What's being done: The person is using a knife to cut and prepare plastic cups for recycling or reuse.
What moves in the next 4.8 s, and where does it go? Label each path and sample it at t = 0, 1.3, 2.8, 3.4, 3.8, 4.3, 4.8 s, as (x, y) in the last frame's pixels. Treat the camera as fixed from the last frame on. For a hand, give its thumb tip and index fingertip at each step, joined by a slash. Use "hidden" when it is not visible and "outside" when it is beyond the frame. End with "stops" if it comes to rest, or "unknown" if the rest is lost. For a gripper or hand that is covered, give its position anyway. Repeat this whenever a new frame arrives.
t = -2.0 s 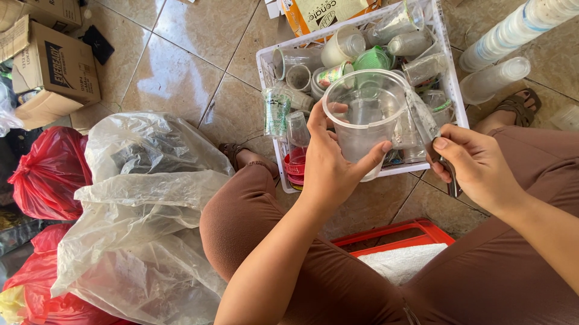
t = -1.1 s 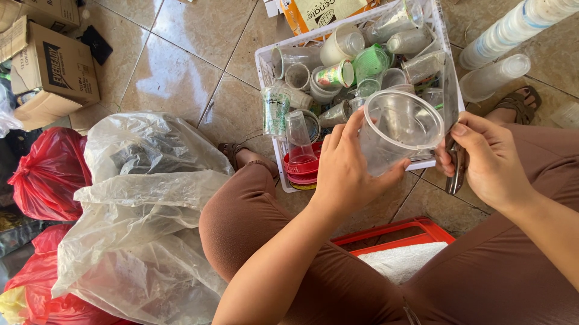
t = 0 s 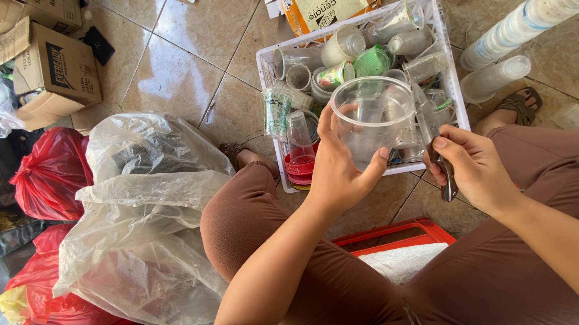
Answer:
knife with dark handle: (430, 135) (450, 132) (453, 124) (438, 133) (434, 133) (463, 111) (470, 110)
wide clear plastic cup: (371, 119) (395, 129) (399, 131) (389, 128) (374, 121) (380, 115) (405, 139)
left hand: (383, 152)/(334, 102) (402, 162)/(360, 113) (409, 164)/(371, 119) (405, 160)/(358, 114) (392, 149)/(333, 106) (389, 150)/(334, 110) (397, 153)/(368, 119)
right hand: (438, 142)/(431, 158) (453, 139)/(446, 155) (457, 133)/(448, 145) (442, 141)/(435, 153) (440, 142)/(433, 157) (465, 125)/(456, 133) (475, 131)/(460, 132)

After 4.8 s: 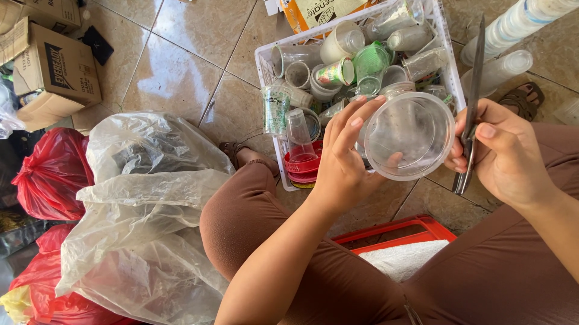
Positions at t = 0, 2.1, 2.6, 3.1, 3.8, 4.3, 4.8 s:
knife with dark handle: (472, 107) hidden hidden (548, 88) (539, 56) (492, 47) hidden
wide clear plastic cup: (406, 136) hidden (513, 72) stops
left hand: (398, 150)/(369, 117) (251, 240)/(217, 217) (248, 241)/(215, 219) (245, 243)/(214, 219) (393, 206)/(382, 181) (367, 162)/(334, 154) (362, 167)/(338, 152)

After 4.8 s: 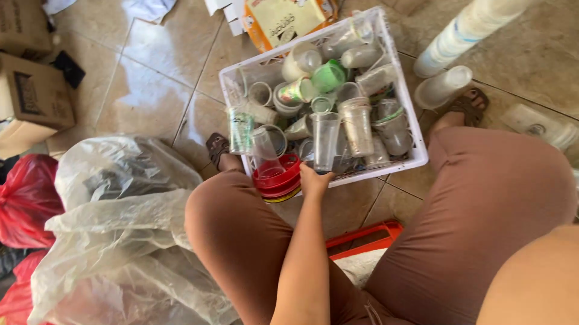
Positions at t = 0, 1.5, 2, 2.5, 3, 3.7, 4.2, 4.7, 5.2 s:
knife with dark handle: hidden (397, 126) (393, 122) (360, 151) (368, 130) (363, 136) (372, 122) (371, 124) (369, 126)
tall clear plastic cup: (326, 141) (311, 145) (314, 156) (309, 200) (333, 166) (335, 171) (337, 167) (333, 167) (340, 162)
left hand: (334, 177)/(310, 164) (322, 168)/(299, 165) (294, 172)/(286, 171) (293, 189)/(307, 166) (311, 179)/(315, 159) (328, 178)/(329, 171) (306, 177)/(308, 162) (326, 175)/(327, 168) (318, 168)/(337, 165)
right hand: (305, 166)/(319, 140) (401, 161)/(414, 137) (403, 149)/(410, 130) (353, 189)/(350, 174) (368, 168)/(371, 160) (365, 172)/(369, 163) (369, 161)/(372, 150) stops

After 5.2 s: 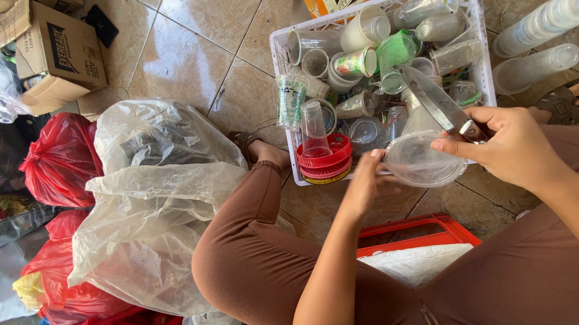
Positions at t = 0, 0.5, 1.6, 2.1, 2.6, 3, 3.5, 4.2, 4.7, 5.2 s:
knife with dark handle: (445, 108) (434, 117) (435, 115) (438, 116) (431, 125) (436, 121) (429, 125) (428, 123) stops
tall clear plastic cup: (425, 147) (426, 142) (424, 137) (379, 118) (367, 113) (368, 104) (371, 103) (367, 103) (381, 103) (378, 103)
left hand: (373, 152)/(390, 151) (382, 148)/(442, 152) (388, 153)/(444, 156) (356, 151)/(400, 137) (352, 151)/(386, 133) (359, 156)/(386, 133) (360, 155)/(390, 137) (358, 154)/(385, 132) (372, 157)/(400, 136) (369, 155)/(398, 139)
right hand: (438, 149)/(445, 136) (435, 154)/(441, 142) (436, 156)/(443, 140) (450, 129)/(448, 146) (445, 136)/(448, 158) (453, 131)/(453, 152) (448, 136)/(453, 158) stops

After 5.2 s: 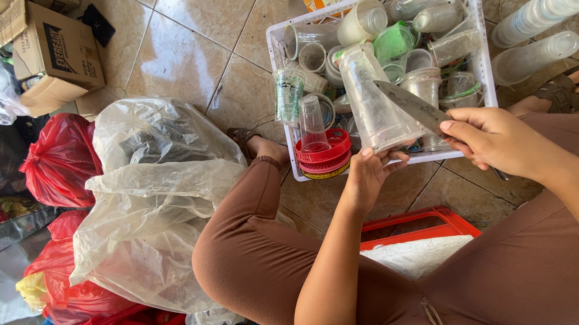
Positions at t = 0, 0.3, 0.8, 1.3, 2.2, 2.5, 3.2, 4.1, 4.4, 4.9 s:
tall clear plastic cup: (375, 98) (371, 99) (370, 98) (378, 98) (375, 97) (372, 97) (368, 97) (361, 96) (367, 97) (366, 97)
left hand: (367, 151)/(396, 134) (362, 149)/(392, 131) (363, 149)/(393, 129) (371, 151)/(398, 133) (368, 148)/(396, 131) (368, 149)/(391, 130) (365, 146)/(388, 131) (362, 147)/(377, 129) (368, 149)/(378, 130) (367, 146)/(381, 129)
right hand: (446, 128)/(449, 149) (445, 128)/(447, 150) (444, 129)/(446, 151) (449, 124)/(452, 147) (445, 126)/(447, 148) (445, 125)/(450, 148) (445, 128)/(448, 150) (445, 129)/(447, 152) (443, 128)/(446, 151) (441, 130)/(434, 148)

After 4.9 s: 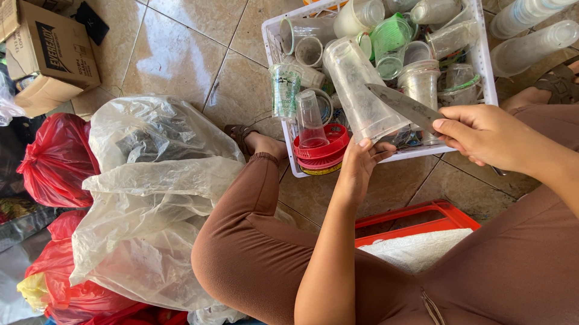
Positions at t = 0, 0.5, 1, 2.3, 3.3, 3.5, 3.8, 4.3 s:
knife with dark handle: (420, 114) (421, 111) (417, 121) (422, 119) (420, 114) (419, 111) (417, 121) (415, 131)
tall clear plastic cup: (363, 93) (370, 92) (334, 98) (344, 105) (354, 100) (350, 100) (336, 102) (314, 106)
left hand: (364, 142)/(379, 125) (375, 147)/(384, 125) (350, 143)/(357, 116) (380, 156)/(353, 119) (382, 156)/(362, 116) (380, 154)/(359, 116) (361, 148)/(353, 116) (346, 143)/(340, 117)
right hand: (439, 125)/(432, 144) (435, 125)/(437, 148) (430, 132)/(432, 153) (437, 130)/(438, 153) (435, 128)/(431, 149) (434, 128)/(431, 147) (434, 132)/(424, 147) (433, 139)/(431, 156)

